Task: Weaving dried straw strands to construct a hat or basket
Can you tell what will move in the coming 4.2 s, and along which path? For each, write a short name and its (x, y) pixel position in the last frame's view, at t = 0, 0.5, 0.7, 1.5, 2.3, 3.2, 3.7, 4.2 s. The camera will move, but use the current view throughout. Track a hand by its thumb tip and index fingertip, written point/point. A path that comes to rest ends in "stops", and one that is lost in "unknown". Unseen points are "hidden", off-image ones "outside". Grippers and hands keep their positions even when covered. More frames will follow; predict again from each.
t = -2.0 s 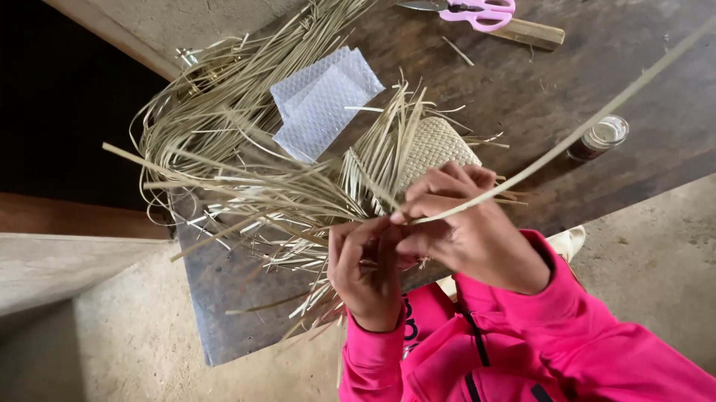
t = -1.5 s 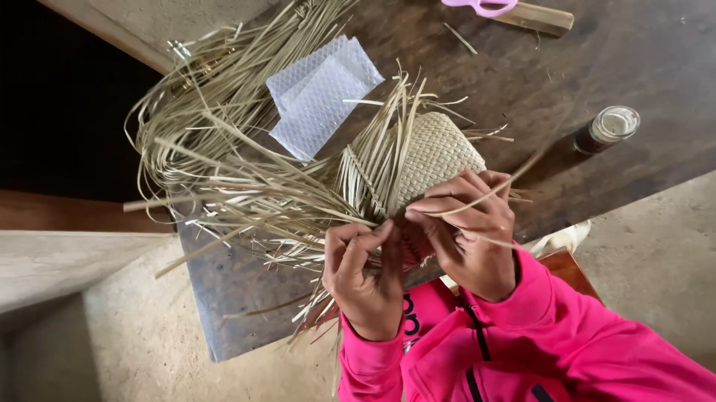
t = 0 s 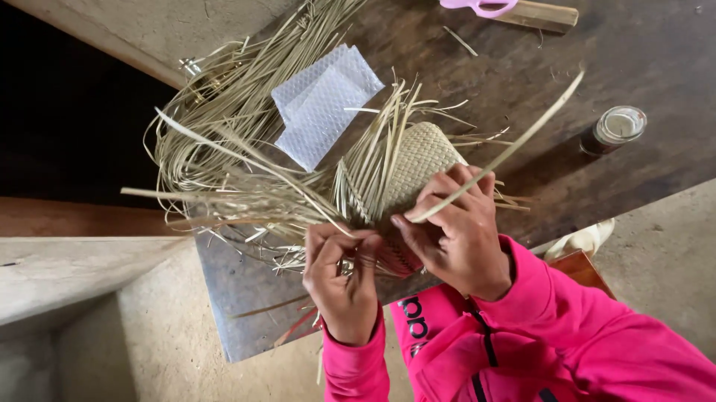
partly woven straw basket: (403, 195) (396, 194) (396, 208) (386, 210) (396, 204) (391, 191) (388, 189) (400, 208)
left hand: (368, 234)/(373, 240) (364, 234)/(344, 247) (366, 238)/(352, 254) (366, 242)/(367, 239) (372, 237)/(379, 226) (379, 228)/(378, 221) (364, 226)/(351, 235) (382, 268)/(371, 266)
right hand: (393, 215)/(411, 223) (395, 211)/(415, 214) (401, 186)/(421, 142) (394, 213)/(411, 191) (405, 217)/(391, 224) (395, 235)/(393, 234) (389, 208)/(408, 217) (396, 215)/(416, 218)

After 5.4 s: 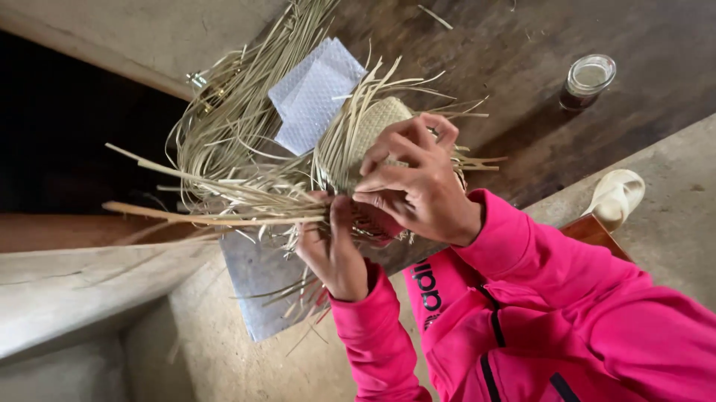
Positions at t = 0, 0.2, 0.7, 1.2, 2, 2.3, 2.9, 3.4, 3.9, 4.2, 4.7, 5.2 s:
partly woven straw basket: (375, 173) (377, 165) (377, 167) (370, 167) (375, 157) stops
left hand: (338, 202)/(332, 195) (334, 199)/(335, 195) (308, 215)/(324, 197) (322, 204)/(338, 205) (310, 253)/(329, 186) (364, 226)/(339, 211) (366, 245)/(338, 217) (354, 234)/(352, 227) (391, 227)/(336, 220) (372, 225)/(323, 233) (355, 197)/(337, 198) (356, 226)/(309, 206)
right hand: (350, 194)/(358, 194) (353, 172)/(361, 174) (356, 172)/(367, 166) (354, 171)/(363, 168) (354, 163)/(367, 161) (355, 159)/(369, 159) (355, 162)/(368, 158) (360, 161)/(372, 155) (362, 165)/(372, 154) (363, 158)/(375, 161) (361, 160)/(371, 160) (358, 161)/(365, 160)

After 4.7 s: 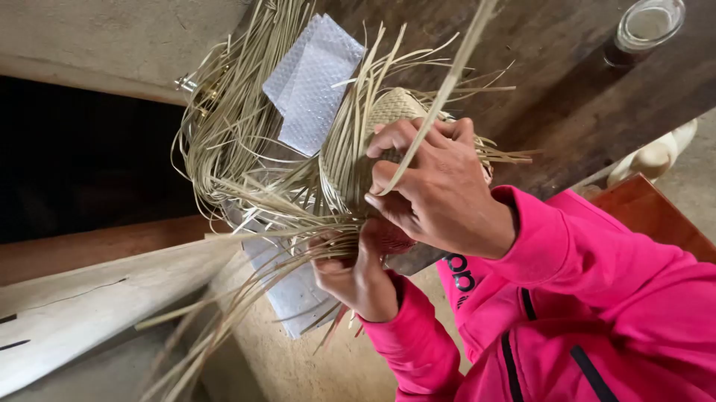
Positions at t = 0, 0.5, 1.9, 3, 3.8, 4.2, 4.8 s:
partly woven straw basket: (383, 174) (388, 179) (363, 208) (341, 223) (351, 213) (366, 210) (377, 205)
left hand: (369, 224)/(350, 224) (376, 260)/(320, 239) (364, 253)/(354, 219) (325, 244)/(321, 228) (330, 232)/(330, 220) (343, 221)/(346, 224) (358, 220)/(346, 219)
right hand: (370, 188)/(382, 191) (367, 192)/(375, 192) (362, 192)/(359, 164) (333, 219)/(337, 192) (342, 206)/(331, 212) (320, 190)/(321, 208) (310, 206)/(314, 207)

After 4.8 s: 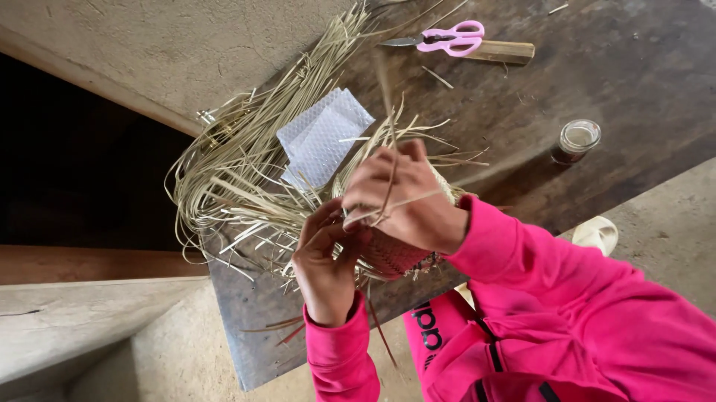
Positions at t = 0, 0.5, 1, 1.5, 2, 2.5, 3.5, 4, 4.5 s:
partly woven straw basket: (392, 214) (381, 208) (374, 214) (372, 215) (375, 215) (376, 217) (379, 215) (372, 205) (374, 212)
left hand: (369, 229)/(359, 227) (352, 224)/(352, 231) (345, 230)/(328, 243) (345, 242)/(345, 222) (358, 241)/(347, 220) (345, 246)/(352, 224) (361, 224)/(351, 227) (342, 216)/(343, 223) (334, 218)/(313, 230)
right hand: (341, 203)/(345, 203) (370, 212)/(379, 216) (370, 192)/(391, 154) (355, 214)/(361, 201) (355, 229)/(347, 216) (364, 232)/(363, 226) (354, 216)/(361, 210) (364, 200)/(387, 206) (374, 182)/(392, 152)

